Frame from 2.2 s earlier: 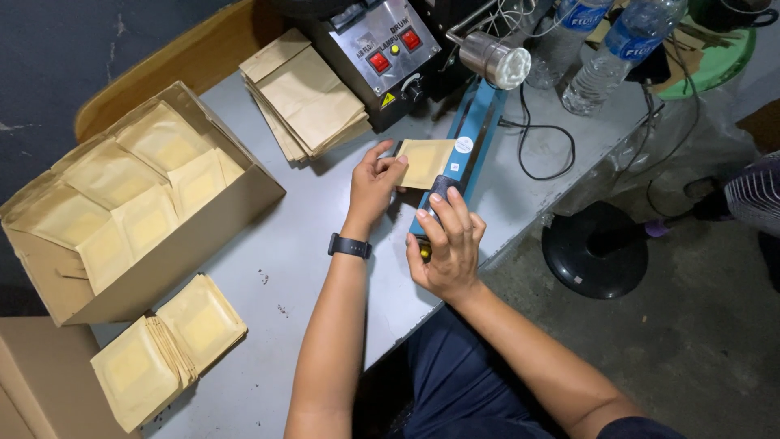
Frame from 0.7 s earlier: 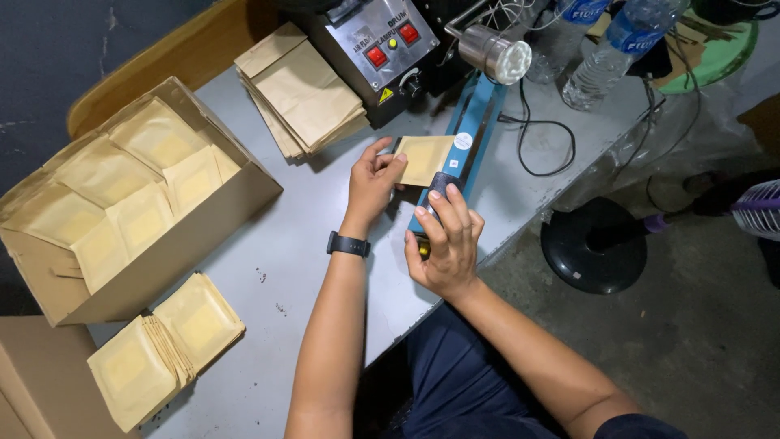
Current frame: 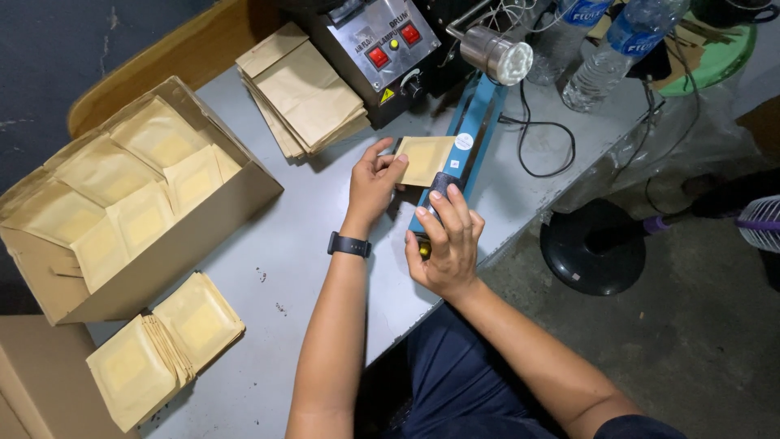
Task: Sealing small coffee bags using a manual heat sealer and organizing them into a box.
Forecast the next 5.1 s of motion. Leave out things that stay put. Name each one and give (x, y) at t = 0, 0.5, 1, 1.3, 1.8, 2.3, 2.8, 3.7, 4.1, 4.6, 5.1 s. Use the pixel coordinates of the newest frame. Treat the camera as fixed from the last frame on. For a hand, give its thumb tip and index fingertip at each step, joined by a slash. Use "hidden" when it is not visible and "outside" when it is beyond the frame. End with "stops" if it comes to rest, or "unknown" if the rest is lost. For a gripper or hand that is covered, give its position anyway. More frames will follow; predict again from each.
small kraft paper coffee bag: (424, 161) (424, 160) (422, 158) (407, 152) (409, 139) (399, 136) (411, 153) stops
left hand: (406, 157)/(392, 141) (405, 157)/(392, 141) (403, 163)/(385, 136) (388, 165)/(387, 141) (390, 165)/(390, 149) (394, 160)/(382, 140) (409, 159)/(387, 134) (416, 160)/(397, 127) stops
right hand: (408, 231)/(415, 210) (409, 232)/(416, 210) (402, 232)/(415, 204) (400, 229)/(416, 197) (396, 218)/(419, 185) (399, 218)/(418, 188) (400, 220)/(418, 189) (398, 212)/(418, 185) (401, 228)/(414, 202) stops

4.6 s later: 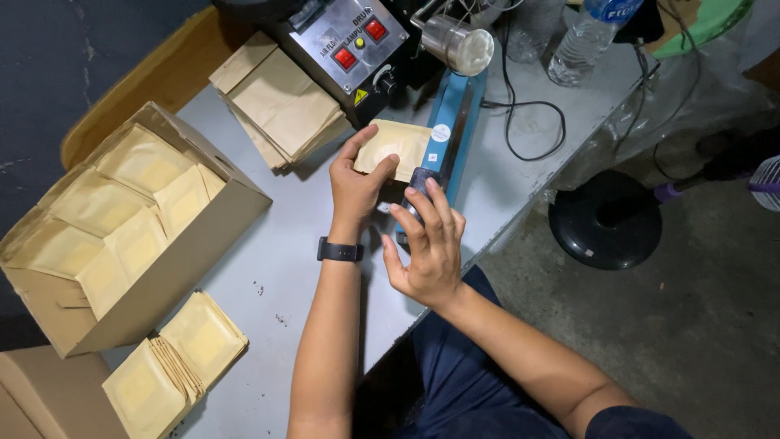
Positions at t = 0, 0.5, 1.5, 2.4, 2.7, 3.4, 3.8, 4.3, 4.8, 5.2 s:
left hand: (396, 155)/(373, 125) (395, 155)/(372, 126) (386, 159)/(371, 138) (385, 159)/(363, 137) (384, 159)/(364, 137) (384, 159)/(364, 137) (385, 159)/(365, 137) (385, 160)/(365, 137) (385, 155)/(363, 136) (375, 159)/(349, 139)

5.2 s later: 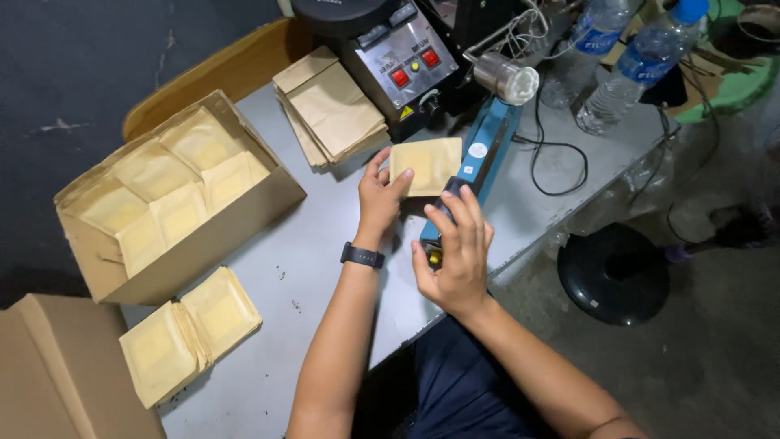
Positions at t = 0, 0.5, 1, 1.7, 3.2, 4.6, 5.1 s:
small kraft paper coffee bag: (425, 167) (344, 207) (293, 246) (271, 230) (281, 239) (260, 274) (290, 248)
blue manual heat sealer: (474, 168) (468, 190) stops
left hand: (409, 172)/(387, 152) (338, 224)/(332, 211) (288, 268)/(279, 254) (246, 293)/(223, 302) (240, 303)/(230, 305) (227, 253)/(229, 258) (244, 300)/(225, 301)
right hand: (415, 240)/(426, 208) outside (363, 341)/(368, 270) (272, 215)/(276, 221) (289, 210)/(290, 233) (254, 255)/(272, 262) (291, 224)/(298, 233)

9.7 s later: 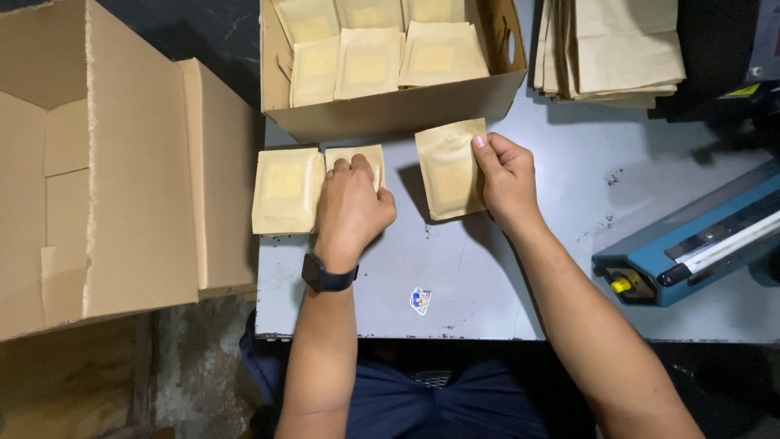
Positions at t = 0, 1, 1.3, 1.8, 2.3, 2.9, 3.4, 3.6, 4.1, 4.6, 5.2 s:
small kraft paper coffee bag: (453, 169) (450, 171) (450, 170) (448, 171) (443, 175) (395, 168) (392, 177) (384, 185) (369, 194) stops
left hand: (378, 194)/(367, 186) (376, 193)/(368, 184) (375, 193)/(368, 184) (366, 187)/(367, 184) (388, 157)/(387, 161) (346, 136)/(353, 139) (405, 238)/(398, 129) (392, 234)/(399, 129) (355, 241)/(387, 139) (347, 239)/(386, 155) (340, 228)/(388, 151)
right hand: (482, 137)/(470, 156) (481, 139)/(468, 157) (479, 140)/(468, 159) (479, 139)/(466, 157) (471, 142)/(455, 155) (420, 193)/(419, 209) (416, 199)/(415, 221) (408, 210)/(406, 225) (437, 173)/(430, 170) stops

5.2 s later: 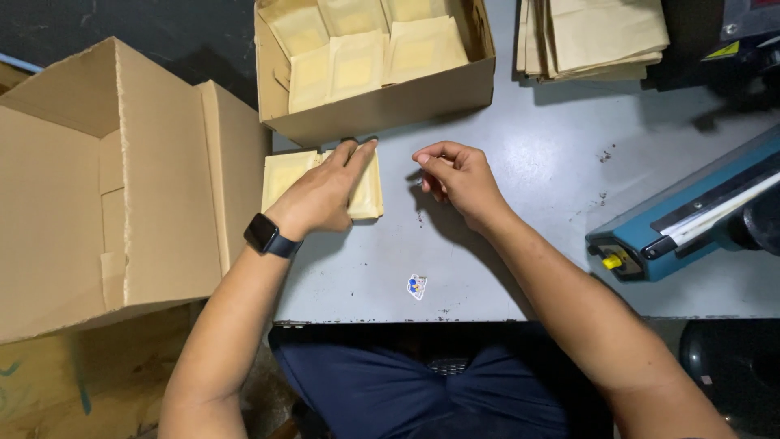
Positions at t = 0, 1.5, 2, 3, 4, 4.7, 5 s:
small kraft paper coffee bag: (356, 67) (356, 67) (356, 67) (365, 59) (424, 176) (425, 192) (419, 192)
left hand: (333, 218)/(372, 143) (388, 84)/(350, 65) (381, 69)/(348, 57) (368, 58)/(349, 51) (416, 163)/(411, 147) (396, 155)/(400, 170) (387, 156)/(396, 169)
right hand: (422, 158)/(416, 157) (426, 152)/(421, 152) (427, 153)/(421, 152) (426, 156)/(421, 153) (443, 137)/(441, 149) (431, 148)/(447, 172) (430, 150)/(444, 181)

